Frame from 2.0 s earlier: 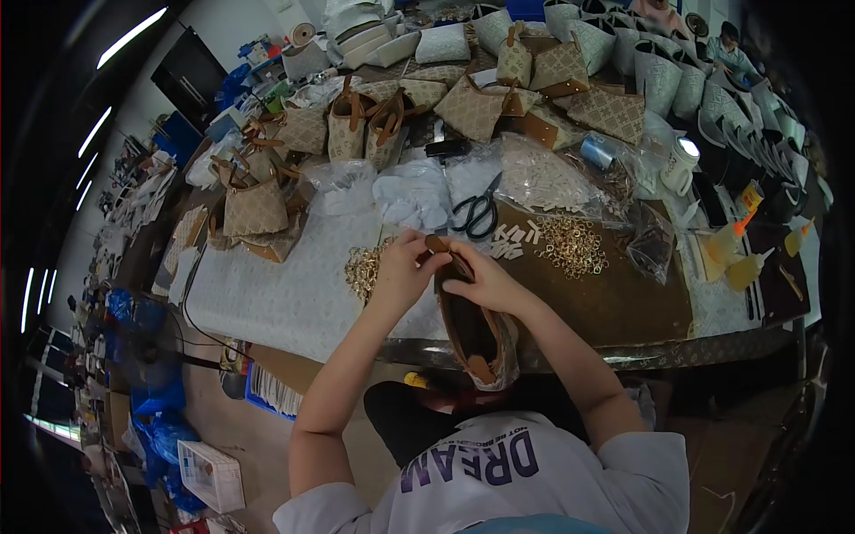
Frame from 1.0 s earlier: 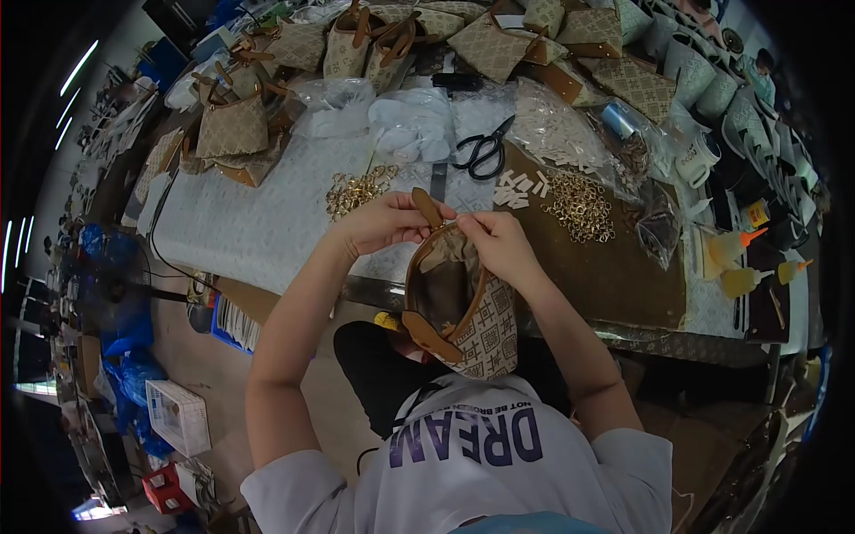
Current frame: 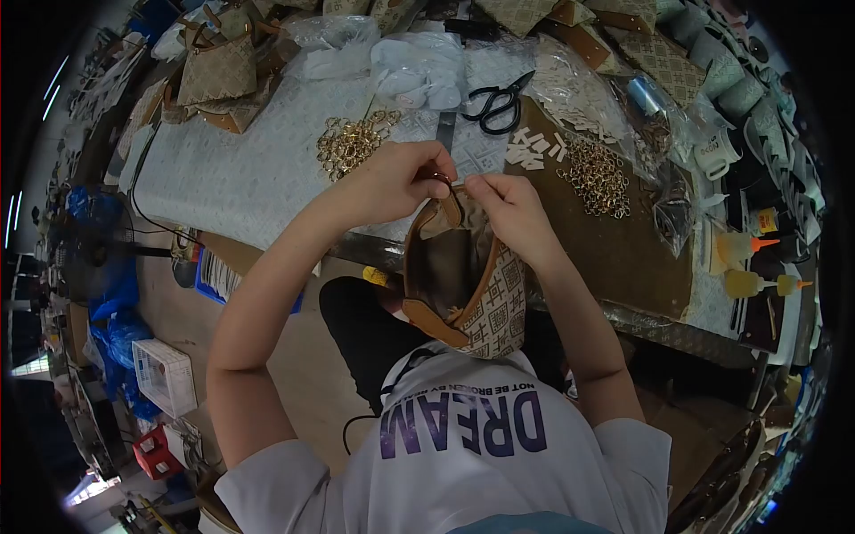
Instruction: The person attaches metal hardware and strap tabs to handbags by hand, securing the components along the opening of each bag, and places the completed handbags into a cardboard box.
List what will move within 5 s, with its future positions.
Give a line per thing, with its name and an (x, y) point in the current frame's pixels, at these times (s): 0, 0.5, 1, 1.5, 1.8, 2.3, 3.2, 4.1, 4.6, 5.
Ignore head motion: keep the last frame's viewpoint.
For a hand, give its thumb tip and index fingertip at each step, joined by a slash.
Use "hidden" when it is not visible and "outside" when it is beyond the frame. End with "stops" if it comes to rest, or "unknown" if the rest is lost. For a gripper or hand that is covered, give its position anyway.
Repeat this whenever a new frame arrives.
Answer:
beige patterned handbag with brown trim: (465, 276) (466, 273) (475, 273) (462, 286) (465, 280) (469, 301) (489, 256) (495, 247) (486, 247) (488, 253)
gold metal D-ring: (442, 180) (445, 178) (453, 174) hidden hidden hidden (497, 288) (508, 278) (495, 283) (459, 294)
left hand: (445, 191)/(446, 179) (446, 185)/(446, 169) (459, 217)/(442, 219) (449, 196)/(437, 188) (457, 207)/(439, 200) (518, 304)/(528, 295) (472, 203)/(471, 175) (461, 171)/(472, 173) (385, 126)/(380, 120) (448, 121)/(464, 120)
right hand: (467, 177)/(467, 194) (457, 200)/(456, 197) (466, 198)/(468, 193) (448, 228)/(446, 202) (457, 217)/(457, 201) (484, 206)/(467, 148) (498, 193)/(486, 158) (501, 164)/(478, 151) (484, 158)/(468, 133) (460, 158)/(466, 135)

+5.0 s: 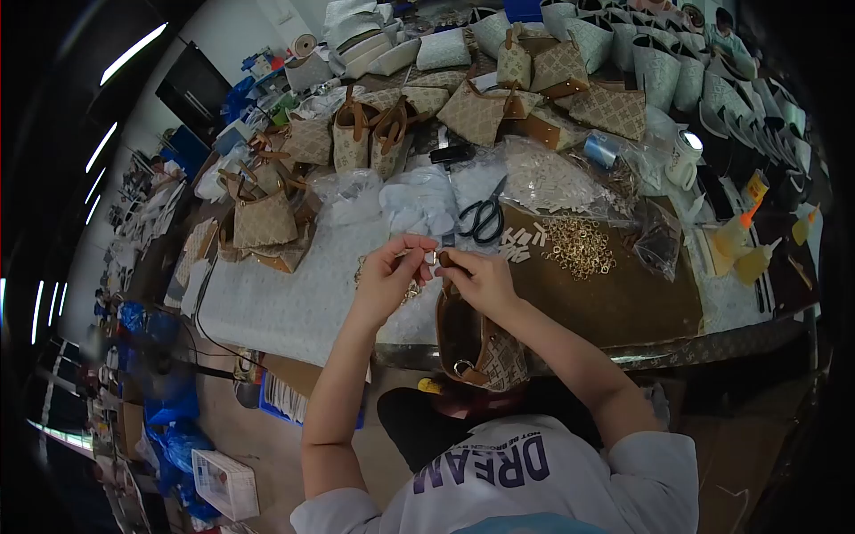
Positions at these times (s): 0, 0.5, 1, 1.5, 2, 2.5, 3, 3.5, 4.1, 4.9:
gold metal D-ring: (430, 258) (445, 262) (463, 273) (444, 276) (444, 270) (440, 272) (439, 269) (443, 271) (446, 283) hidden
left hand: (422, 251)/(434, 247) (452, 272)/(451, 252) (459, 286)/(449, 264) (437, 272)/(445, 270) (439, 278)/(449, 267) (438, 280)/(439, 272) (448, 284)/(441, 263) (456, 296)/(444, 292) (460, 285)/(444, 284) (642, 171)/(639, 166)
right hand: (442, 272)/(443, 255) (454, 271)/(452, 261) (484, 272)/(478, 266) (459, 272)/(462, 270) (458, 267)/(463, 260) (455, 272)/(455, 259) (454, 281)/(452, 266) (454, 285)/(460, 277) (458, 294)/(463, 284) unknown

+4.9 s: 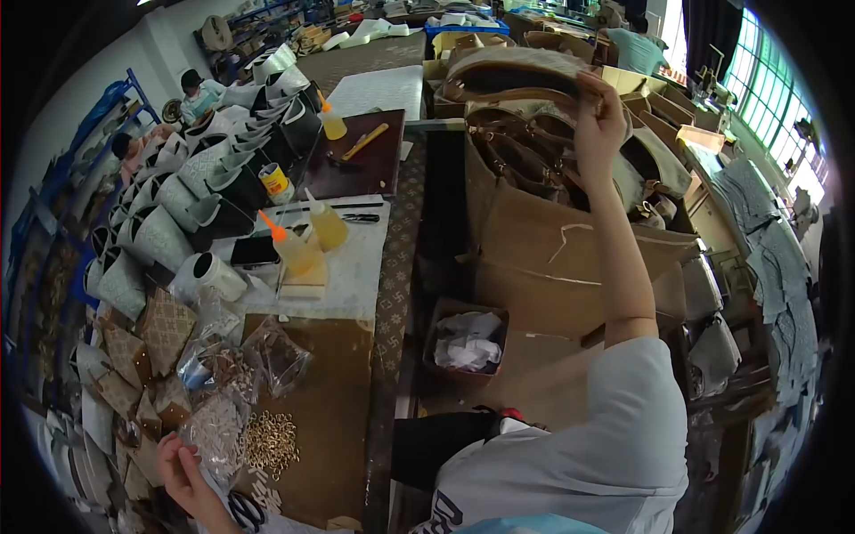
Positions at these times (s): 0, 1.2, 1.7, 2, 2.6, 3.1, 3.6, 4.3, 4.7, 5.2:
beige patterned handbag with brown trim: hidden (139, 473) outside outside outside outside outside outside outside outside
left hand: (178, 445)/(177, 438) (155, 441)/(138, 437) outside outside outside outside outside outside outside outside
right hand: (585, 94)/(577, 76) (472, 160)/(464, 149) (221, 476)/(199, 473) outside outside outside outside outside outside outside

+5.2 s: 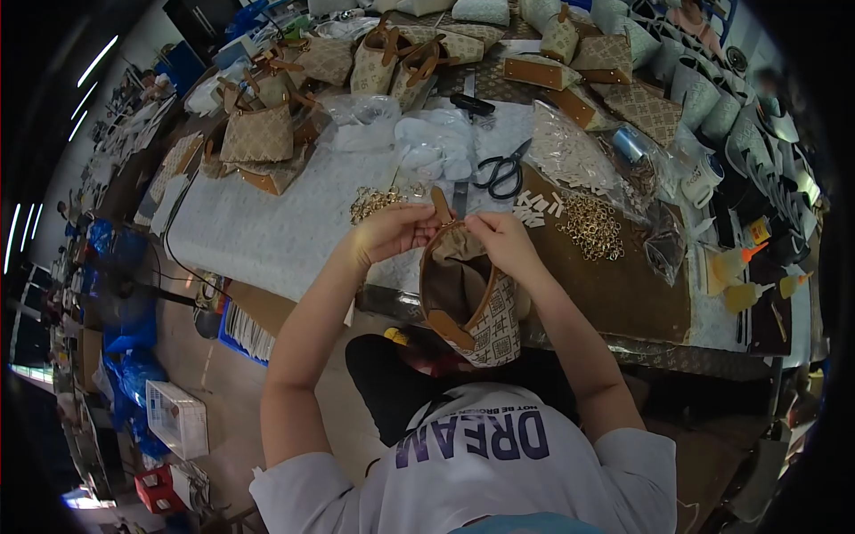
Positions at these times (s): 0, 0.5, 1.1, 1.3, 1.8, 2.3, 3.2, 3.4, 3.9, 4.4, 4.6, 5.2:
beige patterned handbag with brown trim: (469, 296) (468, 298) (466, 298) (467, 299) (465, 306) (465, 305) (470, 309) (476, 319) (520, 309) (484, 271) stops
black smartphone: (725, 224) (725, 224) (725, 224) (725, 224) (725, 224) (725, 224) (725, 224) (725, 224) (725, 224) (718, 210) (720, 213) (728, 206)
left hand: (428, 206)/(448, 213) (435, 220)/(450, 217) (434, 215)/(450, 214) (441, 227)/(453, 221) (441, 236)/(442, 229) (443, 231)/(440, 218) (454, 242)/(442, 244) (455, 242)/(443, 237) (492, 291)/(510, 281) (450, 250)/(444, 212) (450, 245)/(442, 208) (456, 239)/(448, 208)
right hand: (467, 219)/(467, 226) (461, 225)/(462, 234) (462, 222)/(465, 235) (463, 224)/(463, 234) (456, 227)/(456, 236) (450, 247)/(453, 242) (451, 261)/(460, 247) (454, 258)/(462, 246) (661, 224)/(659, 216) (709, 228)/(721, 229) (711, 227)/(728, 230) (720, 223)/(741, 215)

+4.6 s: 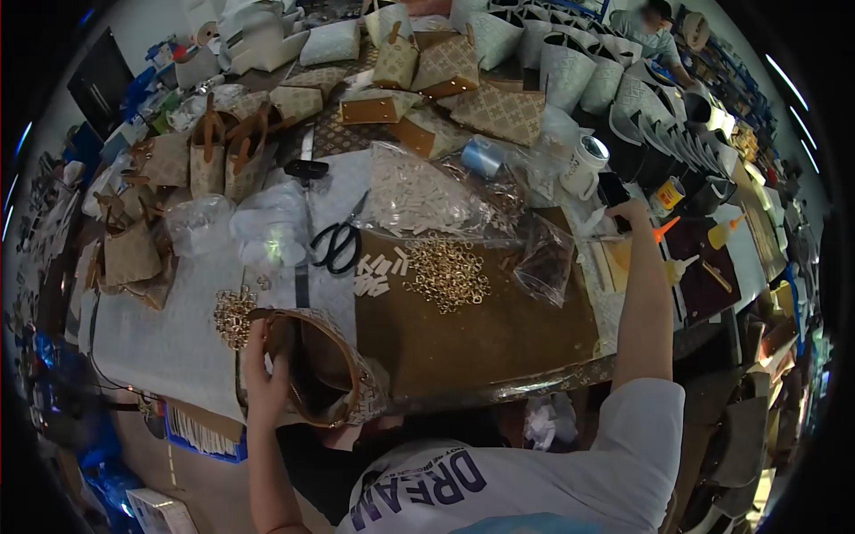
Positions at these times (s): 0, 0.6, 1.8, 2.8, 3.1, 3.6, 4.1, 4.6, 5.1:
beige patterned handbag with brown trim: (321, 367) (322, 368) (324, 379) (314, 387) (303, 397) (309, 397) (311, 403) (315, 403) (324, 395)
black smartphone: (615, 195) (621, 186) (487, 225) stops
left hand: (279, 353)/(262, 320) (280, 349)/(267, 318) (268, 330)/(275, 315) (255, 343)/(259, 338) (246, 345)/(254, 345) (250, 354)/(256, 349) (278, 370)/(268, 356) (258, 352)/(261, 350) (275, 348)/(281, 343)
right hand: (606, 213)/(629, 208) (614, 209)/(641, 189) (291, 334)/(276, 293) (303, 324)/(308, 318) (278, 339)/(281, 330) (293, 341)/(300, 335) (295, 347)/(297, 334) (298, 339)/(294, 324) (300, 335)/(281, 326)

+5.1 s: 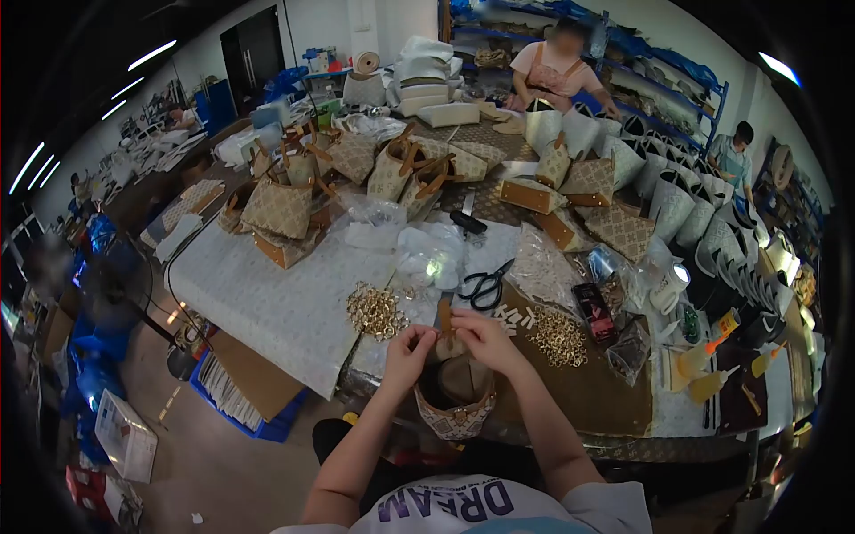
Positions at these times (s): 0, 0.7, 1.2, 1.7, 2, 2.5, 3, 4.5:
gold metal D-ring: hidden hidden hidden (453, 333) (452, 335) (434, 336) (426, 340) (429, 334)
left hand: (434, 335)/(437, 334) (378, 298)/(375, 297) (442, 315)/(440, 308) (448, 344)/(441, 331) (446, 343)/(438, 334) (422, 337)/(425, 343) (422, 336)/(429, 338) (423, 339)/(427, 334)
right hand: (461, 333)/(448, 320) (439, 329)/(445, 315) (444, 327)/(445, 316) (458, 346)/(458, 312) (467, 341)/(461, 333) (454, 341)/(451, 336) (442, 340)/(439, 337) (441, 339)/(440, 337)

